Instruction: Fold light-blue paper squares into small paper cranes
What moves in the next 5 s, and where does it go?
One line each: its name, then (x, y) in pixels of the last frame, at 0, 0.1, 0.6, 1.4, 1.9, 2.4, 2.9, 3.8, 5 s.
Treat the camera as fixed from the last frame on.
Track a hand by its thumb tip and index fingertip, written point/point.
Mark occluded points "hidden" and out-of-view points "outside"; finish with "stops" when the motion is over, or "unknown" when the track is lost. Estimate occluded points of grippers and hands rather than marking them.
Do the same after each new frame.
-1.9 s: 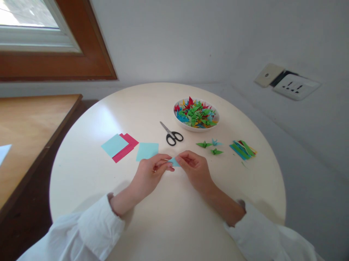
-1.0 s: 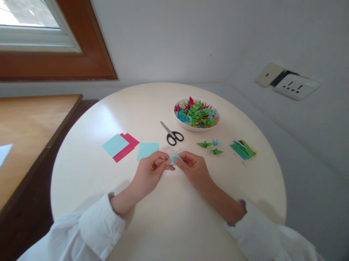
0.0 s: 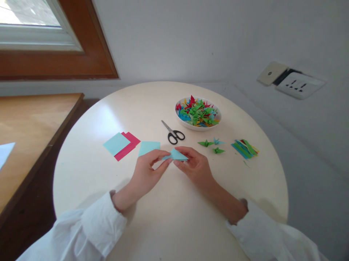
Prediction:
left hand: (170, 159)/(171, 157) (170, 159)/(172, 157) (170, 160)/(172, 160) (171, 163)/(176, 163) (169, 162)/(174, 164) (170, 161)/(171, 162) (168, 160)/(172, 162) stops
right hand: (174, 161)/(174, 150) (174, 161)/(174, 152) (176, 159)/(174, 155) (177, 157)/(177, 159) (177, 158)/(177, 161) (179, 157)/(178, 159) stops

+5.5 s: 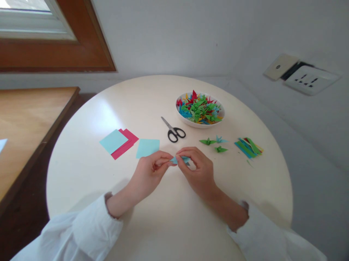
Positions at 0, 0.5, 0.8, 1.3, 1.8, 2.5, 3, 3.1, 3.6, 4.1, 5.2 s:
partly folded light-blue paper: (176, 160) (176, 161) (175, 161) (174, 162) (174, 162) (169, 153) (167, 159) (167, 159) stops
left hand: (174, 162)/(174, 162) (172, 163)/(172, 158) (171, 164)/(173, 157) (174, 164)/(173, 158) (175, 162)/(170, 157) (167, 157)/(165, 148) (167, 160)/(172, 155) (167, 161)/(172, 157) (166, 161)/(170, 161) (170, 159)/(169, 161) (169, 157)/(167, 159)
right hand: (179, 156)/(177, 159) (178, 156)/(176, 159) (179, 156)/(176, 158) (177, 157)/(175, 160) (177, 158)/(175, 161) (177, 157)/(172, 156) (176, 159)/(172, 158) (176, 159)/(172, 158) (174, 162)/(172, 161) (174, 162)/(174, 163) (173, 164)/(176, 166)

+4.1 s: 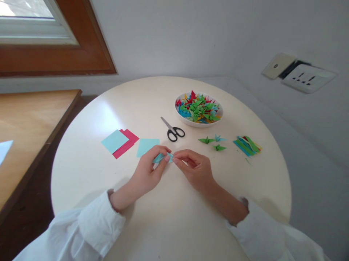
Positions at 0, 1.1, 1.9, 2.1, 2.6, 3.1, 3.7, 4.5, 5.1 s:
partly folded light-blue paper: (165, 157) (164, 158) (164, 158) (164, 158) (164, 157) (164, 156) (165, 157) (166, 154) (170, 150)
left hand: (170, 157)/(169, 159) (168, 155)/(167, 157) (168, 156)/(165, 156) (168, 155)/(165, 156) (167, 154)/(165, 155) (167, 154)/(164, 155) (169, 155)/(166, 157) (167, 154)/(166, 151) (165, 154)/(165, 154)
right hand: (173, 160)/(173, 161) (172, 162)/(175, 164) (172, 159)/(176, 159) (172, 158)/(176, 157) (173, 157)/(178, 155) (174, 155)/(178, 153) stops

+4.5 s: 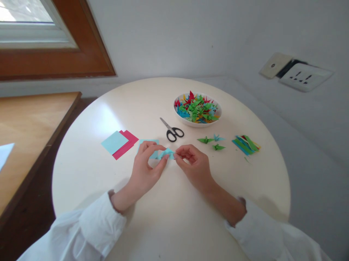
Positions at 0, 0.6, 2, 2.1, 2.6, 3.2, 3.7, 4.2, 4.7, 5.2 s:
partly folded light-blue paper: (166, 154) (170, 150) (170, 151) (170, 151) (170, 151) (173, 152) (172, 159) (169, 160) stops
left hand: (166, 155)/(165, 152) (165, 154)/(165, 154) (170, 156)/(162, 144) (170, 156)/(161, 143) (168, 155)/(166, 150) (165, 158)/(165, 151) (164, 162)/(170, 159) (166, 163)/(171, 158) (173, 162)/(170, 162) (173, 158)/(168, 161)
right hand: (174, 155)/(176, 155) (175, 154)/(175, 152) (175, 154)/(169, 154) (175, 154)/(168, 154) (175, 155)/(167, 153) (176, 155)/(178, 150) (175, 164)/(177, 165) (174, 161)/(174, 163) (174, 164)/(174, 165) (172, 163)/(174, 164)

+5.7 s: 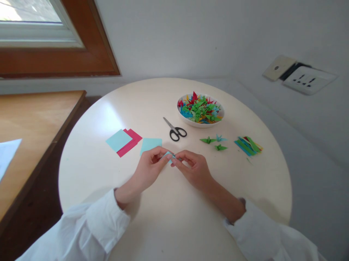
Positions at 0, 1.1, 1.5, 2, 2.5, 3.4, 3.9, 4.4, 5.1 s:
left hand: (176, 155)/(173, 160) (175, 152)/(170, 163) (177, 154)/(169, 163) (177, 154)/(170, 163) (176, 154)/(167, 163) (170, 151)/(166, 161) (173, 157)/(172, 162) (174, 156)/(164, 162) (175, 160)/(169, 168)
right hand: (172, 160)/(173, 164) (174, 154)/(177, 160) (173, 154)/(177, 160) (173, 154)/(178, 159) (173, 153)/(176, 154) (171, 154)/(176, 162) (171, 156)/(177, 164) stops

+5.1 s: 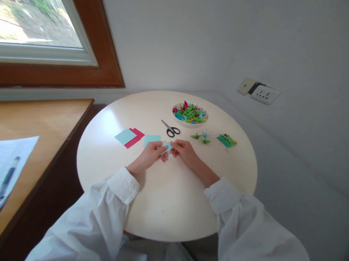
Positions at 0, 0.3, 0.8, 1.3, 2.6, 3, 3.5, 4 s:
left hand: (171, 147)/(167, 155) (170, 146)/(166, 154) (170, 147)/(166, 156) (170, 147)/(166, 157) (169, 142)/(160, 153) (168, 143)/(166, 143) (170, 146)/(170, 148) (168, 142)/(167, 146)

